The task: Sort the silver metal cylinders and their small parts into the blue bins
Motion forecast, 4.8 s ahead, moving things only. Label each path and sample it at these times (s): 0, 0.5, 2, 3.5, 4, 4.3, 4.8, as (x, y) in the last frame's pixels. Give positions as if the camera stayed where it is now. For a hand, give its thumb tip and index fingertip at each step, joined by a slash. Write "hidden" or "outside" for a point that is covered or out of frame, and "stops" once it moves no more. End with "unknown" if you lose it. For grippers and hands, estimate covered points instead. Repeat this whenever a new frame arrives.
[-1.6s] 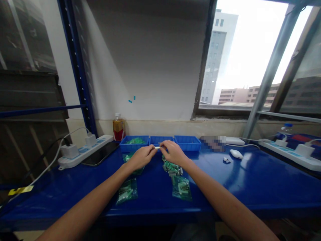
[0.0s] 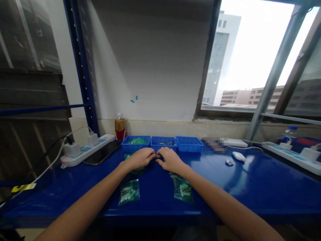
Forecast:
left hand: (156, 156)/(155, 159) (157, 153)/(158, 151) (162, 163)/(162, 161) (158, 153)/(157, 155) (160, 152)/(159, 156) stops
right hand: (157, 161)/(157, 157) (159, 151)/(160, 155) (164, 152)/(164, 152) (162, 155)/(160, 152) (162, 154)/(161, 154) (164, 153)/(160, 154) (162, 150)/(162, 152)

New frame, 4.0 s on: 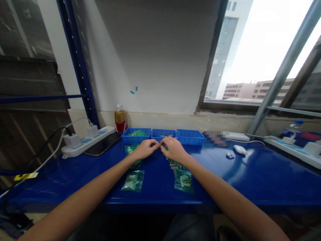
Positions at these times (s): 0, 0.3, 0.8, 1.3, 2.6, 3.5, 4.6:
left hand: (161, 145)/(159, 148) (159, 144)/(159, 148) (160, 143)/(159, 147) (159, 142)/(158, 146) (162, 155)/(162, 154) (160, 146)/(159, 146) (161, 144)/(161, 148)

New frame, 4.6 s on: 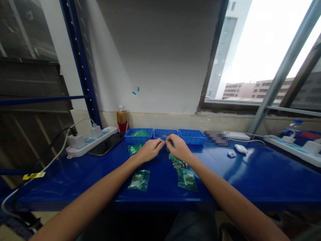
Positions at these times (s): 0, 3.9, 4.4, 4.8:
left hand: (164, 143)/(164, 147) (165, 154)/(166, 154) (165, 153)/(166, 152) (165, 150)/(167, 149)

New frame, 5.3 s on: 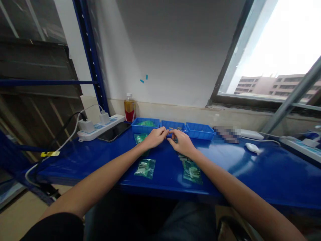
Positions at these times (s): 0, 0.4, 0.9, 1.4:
silver metal cylinder: (169, 135) (169, 134) (170, 132) (178, 129)
right hand: (169, 138)/(169, 134) (171, 136)/(172, 138) (171, 135)/(173, 135) (178, 132)/(179, 132)

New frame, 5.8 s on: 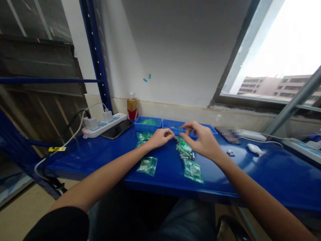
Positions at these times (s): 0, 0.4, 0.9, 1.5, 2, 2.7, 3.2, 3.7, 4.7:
green plastic bag: (184, 145) (184, 145) (184, 145) (175, 132) (178, 132) (175, 130) (174, 130) (166, 121) (164, 130)
silver metal cylinder: (176, 137) (169, 130) hidden hidden hidden hidden hidden hidden hidden
left hand: (173, 136)/(173, 138) (171, 129)/(168, 136) (176, 149)/(180, 146) (170, 129)/(169, 131) (173, 139)/(174, 139) (171, 132)/(172, 130) (170, 126)/(172, 135) (161, 120)/(160, 125) (163, 133)/(162, 129)
right hand: (178, 137)/(179, 131) (171, 134)/(171, 133) (200, 126)/(201, 126) (184, 122)/(179, 130) (178, 133)/(180, 128) (175, 134)/(175, 134) (178, 131)/(175, 133) (175, 134)/(173, 129) (170, 137)/(170, 139)

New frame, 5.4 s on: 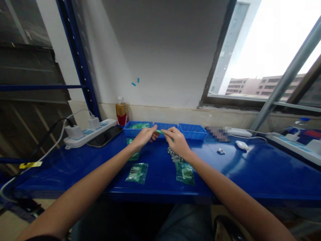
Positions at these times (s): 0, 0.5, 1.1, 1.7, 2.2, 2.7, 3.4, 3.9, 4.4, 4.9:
green plastic bag: (159, 132) (167, 132) (151, 123) (145, 127) hidden hidden hidden hidden hidden hidden
green plastic bag: (137, 173) (137, 173) (137, 173) (146, 158) (163, 135) (168, 132) (143, 121) (142, 125) hidden hidden
green plastic bag: (130, 141) (130, 141) (130, 141) (130, 141) (130, 141) (130, 141) (130, 141) (135, 142) (154, 129) (155, 131)
left hand: (157, 126)/(159, 135) (163, 137)/(165, 137) (148, 122)/(146, 128) (152, 128)/(146, 137) (161, 131)/(159, 137) (161, 138)/(164, 135) (135, 124)/(136, 125) (137, 144)/(132, 140) (151, 133)/(150, 133) (152, 127)/(153, 133)
right hand: (166, 136)/(160, 132) (168, 129)/(166, 136) (169, 135)/(163, 129) (147, 162)/(143, 148) (168, 140)/(165, 139) (166, 130)/(164, 135) (148, 122)/(147, 120) (162, 135)/(162, 134) (160, 127)/(159, 138) (159, 135)/(157, 136)

